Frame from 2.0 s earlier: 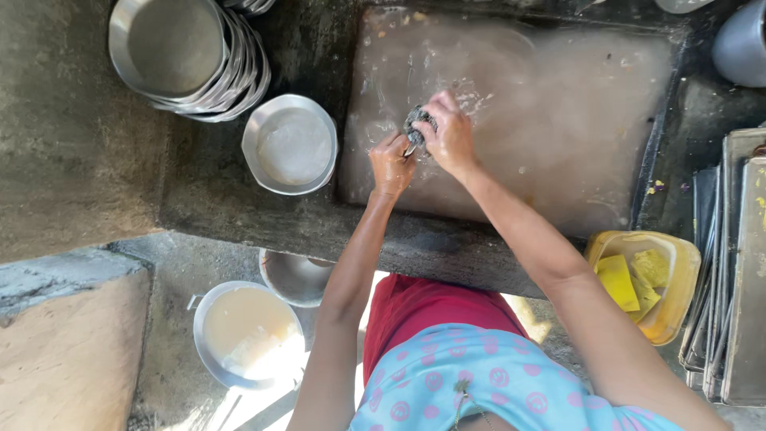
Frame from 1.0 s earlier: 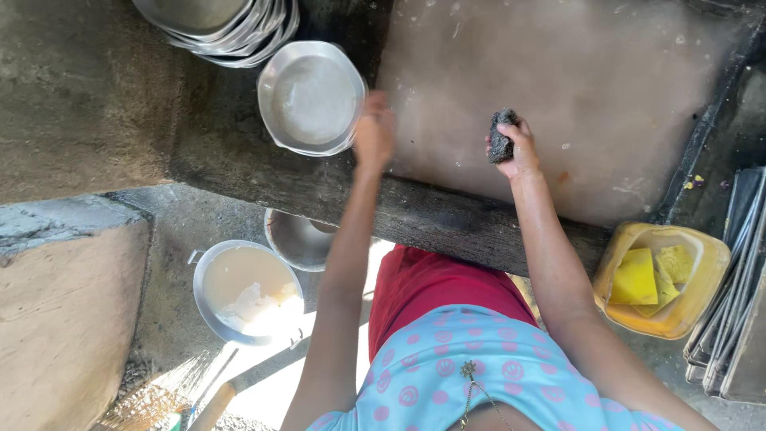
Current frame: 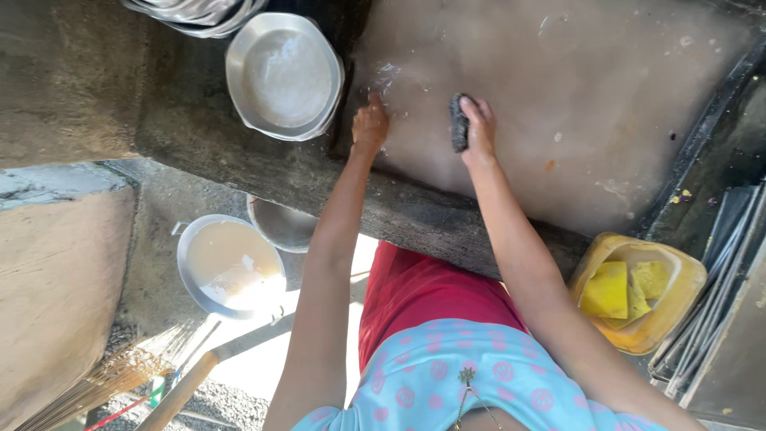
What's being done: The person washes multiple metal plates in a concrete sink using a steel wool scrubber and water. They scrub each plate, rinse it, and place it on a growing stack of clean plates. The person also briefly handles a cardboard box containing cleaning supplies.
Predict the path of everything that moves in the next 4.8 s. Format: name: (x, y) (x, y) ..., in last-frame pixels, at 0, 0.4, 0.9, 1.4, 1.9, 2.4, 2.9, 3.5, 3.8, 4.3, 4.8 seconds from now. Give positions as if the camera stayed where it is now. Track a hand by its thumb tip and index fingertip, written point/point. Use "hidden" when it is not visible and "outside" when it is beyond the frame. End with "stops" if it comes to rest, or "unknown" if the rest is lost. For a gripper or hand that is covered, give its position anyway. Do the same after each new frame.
steel wool scrubber: (460, 122) (453, 84) (431, 83) (474, 46) (459, 56) (502, 86) (492, 138) (480, 93) (472, 129) (493, 107) (496, 133)
round metal plate: hidden (414, 98) (426, 107) (447, 60) (437, 70) (457, 96) (415, 87) (400, 65) (315, 38) (278, 63) (278, 63)
left hand: (382, 111)/(373, 103) (386, 99)/(376, 94) (404, 138)/(398, 118) (413, 125)/(436, 80) (402, 123)/(415, 88) (413, 112)/(409, 97) (386, 111)/(386, 98) (385, 137)/(385, 109) (352, 114)/(358, 95) (398, 126)/(400, 89) (415, 116)/(407, 108)
right hand: (466, 101)/(465, 103) (452, 62)/(454, 69) (433, 88)/(434, 66) (458, 45)/(464, 41) (451, 60)/(459, 56) (494, 68)/(499, 59) (489, 119)/(503, 109) (477, 79)/(482, 79) (488, 108)/(483, 109) (519, 89)/(497, 87) (515, 112)/(508, 108)

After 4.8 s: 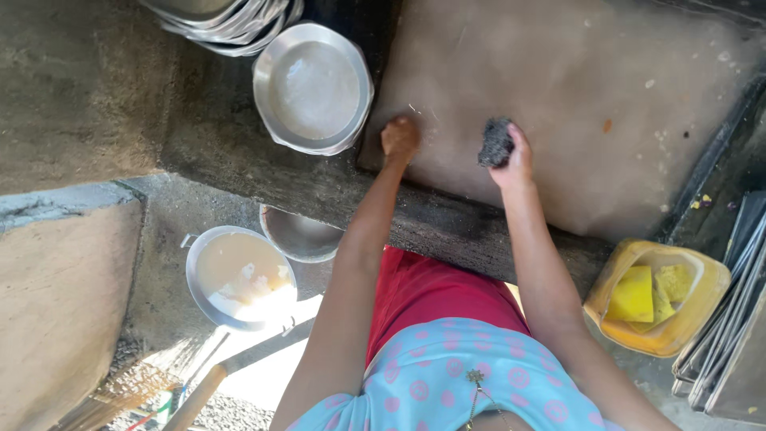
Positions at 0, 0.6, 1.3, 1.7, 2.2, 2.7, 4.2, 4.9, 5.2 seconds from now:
steel wool scrubber: (496, 142) (441, 89) (476, 90) (488, 136) (525, 139) (516, 153) (510, 83) (79, 342) (278, 426)
round metal plate: hidden (433, 119) (441, 85) (317, 86) (322, 96) stops
round metal plate: hidden hidden hidden hidden hidden hidden (438, 15) (135, 347) outside
left hand: (413, 129)/(405, 121) (400, 141)/(391, 107) (387, 120)/(386, 88) (281, 118)/(261, 106) (441, 130)/(428, 114) (421, 131)/(414, 127) (442, 89)/(398, 77) (177, 286)/(129, 318) (289, 390)/(280, 404)
right hand: (513, 122)/(505, 118) (433, 97)/(442, 72) (478, 81)/(492, 52) (491, 126)/(494, 105) (543, 125)/(532, 117) (531, 136)/(527, 129) (533, 33)/(500, 22) (97, 353)/(76, 345) outside

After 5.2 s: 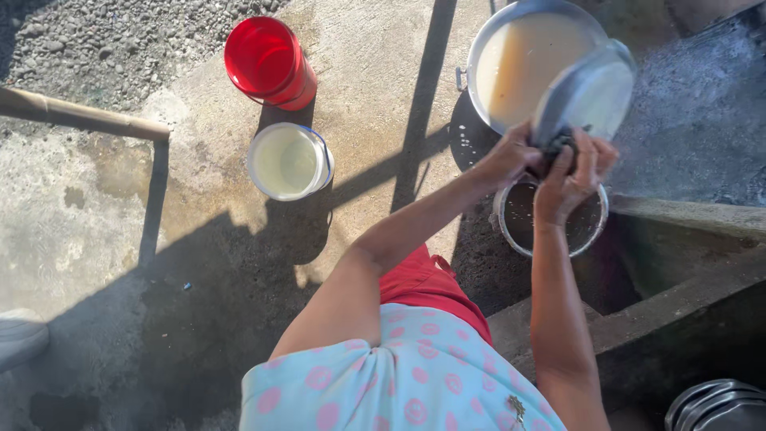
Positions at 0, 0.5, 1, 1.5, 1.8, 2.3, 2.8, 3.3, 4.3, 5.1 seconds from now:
steel wool scrubber: (559, 148) outside outside outside outside outside outside (269, 3) (289, 183) (302, 229)
round metal plate: (584, 102) outside outside outside outside outside outside outside (320, 205) (366, 278)
left hand: (541, 156)/(558, 125) outside outside outside outside outside outside outside (341, 175)/(351, 181) (381, 254)/(394, 258)
right hand: (579, 129)/(583, 118) outside outside outside outside outside outside (280, 4)/(288, 23) (283, 193)/(288, 192) (300, 236)/(301, 238)

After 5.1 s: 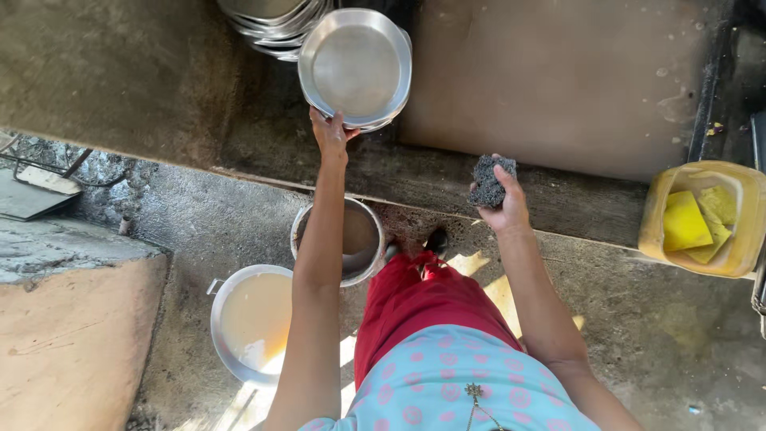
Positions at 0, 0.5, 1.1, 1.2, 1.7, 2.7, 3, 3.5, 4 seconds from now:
steel wool scrubber: (491, 182) (544, 164) (552, 170) (554, 170) (552, 160) (507, 117) (529, 83) (538, 129) (454, 104)
round metal plate: (354, 68) (368, 97) (352, 108) stops
round metal plate: hidden hidden hidden hidden hidden (481, 115) (489, 116) (489, 111) (478, 95)
left hand: (339, 113)/(317, 102) (350, 141)/(326, 126) (468, 157)/(455, 134) (464, 162)/(451, 140) (433, 161)/(422, 146) (455, 139)/(443, 106) (451, 140)/(449, 115) (429, 98)/(445, 103) (446, 137)/(451, 116)
right hand: (497, 170)/(498, 159) (576, 150)/(554, 144) (581, 156)/(567, 150) (579, 156)/(565, 150) (577, 147)/(562, 144) (500, 122)/(510, 98) (513, 97)/(522, 73) (531, 127)/(540, 117) (457, 107)/(465, 91)

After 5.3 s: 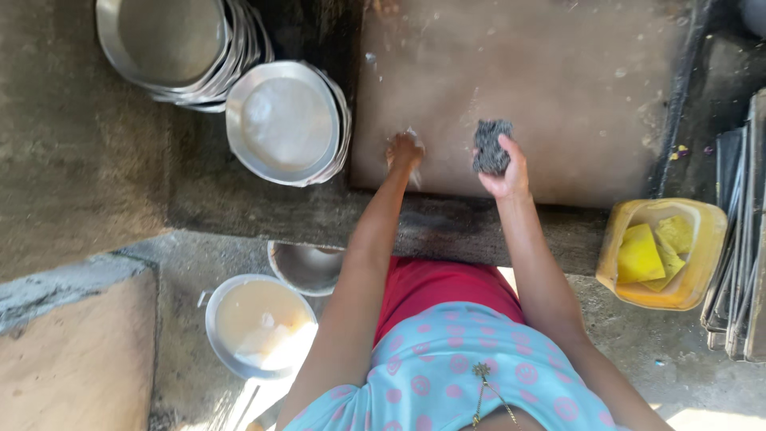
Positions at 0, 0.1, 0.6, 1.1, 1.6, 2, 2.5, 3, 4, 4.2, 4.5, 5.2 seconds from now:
steel wool scrubber: (492, 146) (499, 158) (499, 154) (427, 103) (481, 81) (486, 98) (395, 86) (455, 125) (492, 165) (465, 157) (384, 146) (443, 101)
round metal plate: hidden hidden hidden (412, 110) (411, 75) (422, 89) (403, 72) (286, 97) (269, 120) stops
round metal plate: hidden hidden hidden hidden hidden hidden hidden hidden hidden (374, 128) (384, 115) (418, 126)
left hand: (418, 148)/(407, 143) (416, 149)/(407, 144) (395, 154)/(385, 135) (391, 150)/(380, 129) (389, 118)/(380, 102) (368, 83)/(388, 84) (381, 99)/(380, 87) (316, 139)/(328, 119) (391, 152)/(383, 141) (379, 149)/(370, 140) (364, 146)/(347, 117) (385, 138)/(383, 112)
right hand: (503, 138)/(491, 124) (511, 147)/(498, 134) (519, 135)/(502, 130) (421, 109)/(430, 90) (462, 76)/(474, 59) (474, 108)/(480, 89) (400, 79)/(405, 63) (455, 106)/(458, 99) (508, 148)/(501, 145) (473, 138)/(474, 135) (398, 135)/(400, 122) (453, 97)/(464, 72)

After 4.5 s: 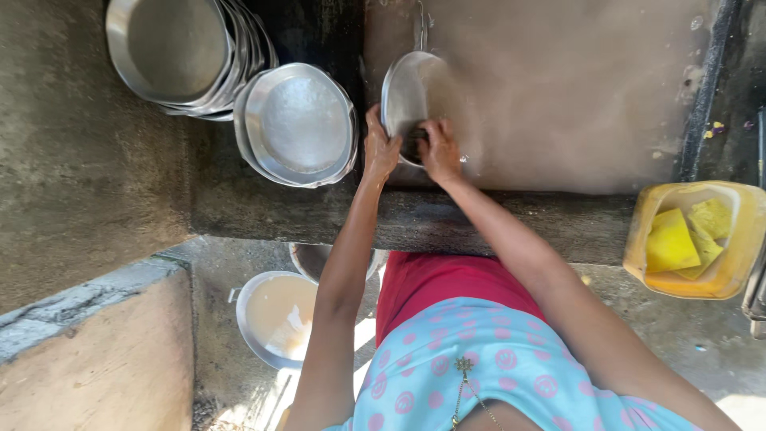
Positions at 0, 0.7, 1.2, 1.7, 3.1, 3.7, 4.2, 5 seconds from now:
steel wool scrubber: (419, 139) (483, 90) (445, 95) (484, 104) (526, 175) (444, 130) (463, 101) (493, 117)
round metal plate: (420, 108) (456, 119) (469, 87) (429, 84) (303, 122) stops
round metal plate: hidden hidden hidden hidden hidden (431, 115) (445, 105) (470, 108)
left hand: (398, 140)/(381, 109) (421, 131)/(420, 104) (440, 113)/(436, 96) (393, 116)/(389, 120) (428, 155)/(424, 138) (413, 147)/(406, 116) (419, 142)/(410, 99) (440, 144)/(440, 120)
right hand: (434, 127)/(436, 114) (495, 85)/(508, 58) (456, 91)/(464, 77) (487, 77)/(477, 78) (540, 151)/(533, 154) (444, 128)/(451, 113) (454, 95)/(465, 81) (494, 115)/(499, 104)

